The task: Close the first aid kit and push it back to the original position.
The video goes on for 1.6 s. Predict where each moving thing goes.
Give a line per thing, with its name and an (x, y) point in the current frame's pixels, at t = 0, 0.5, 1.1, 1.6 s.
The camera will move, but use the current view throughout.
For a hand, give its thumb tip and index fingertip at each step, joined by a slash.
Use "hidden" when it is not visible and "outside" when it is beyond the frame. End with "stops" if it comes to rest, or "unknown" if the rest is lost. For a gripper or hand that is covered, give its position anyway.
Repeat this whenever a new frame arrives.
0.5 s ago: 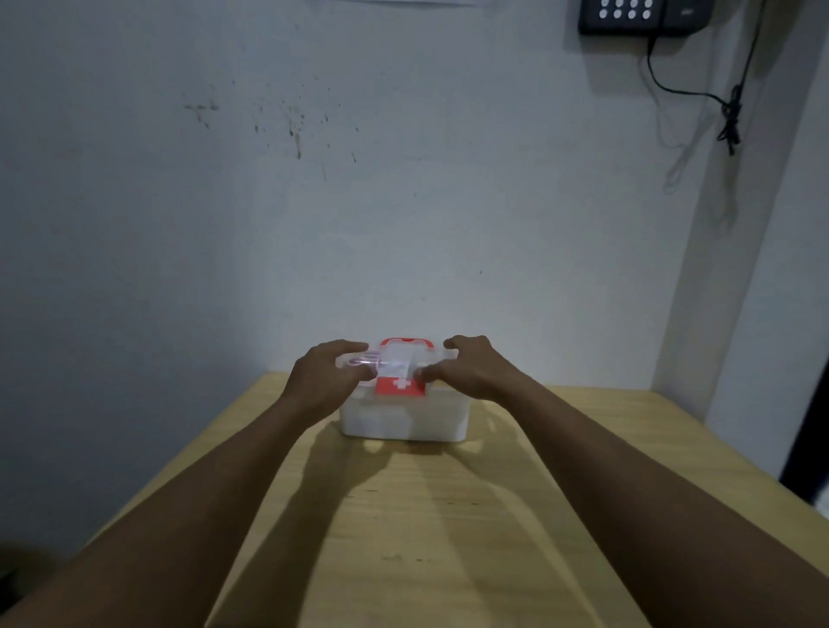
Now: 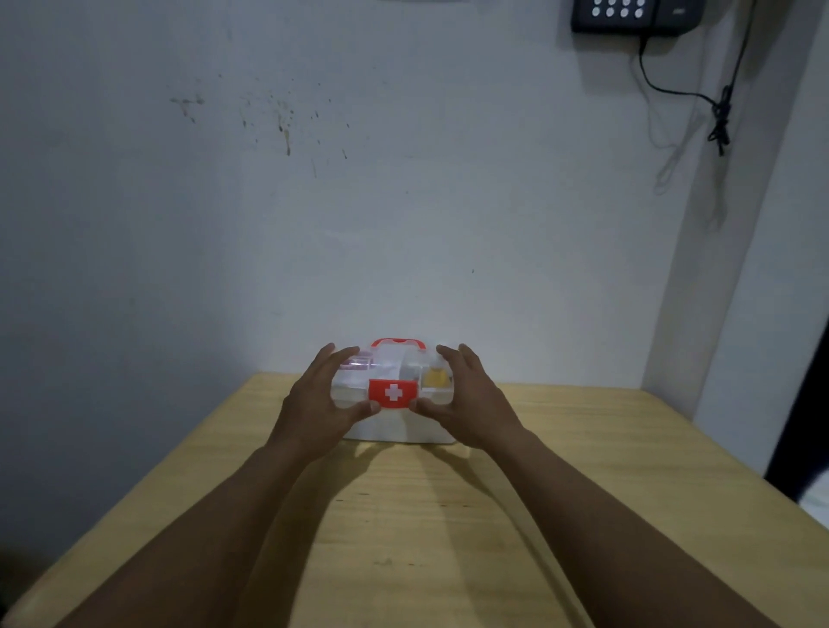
white first aid kit with red latch and handle: (395, 394) (395, 392) (480, 380) (492, 374)
left hand: (383, 403)/(355, 349) (363, 409)/(338, 348) (446, 397)/(424, 336) (463, 385)/(438, 332)
right hand: (409, 401)/(440, 345) (430, 421)/(447, 348) (515, 405)/(530, 339) (526, 391)/(537, 333)

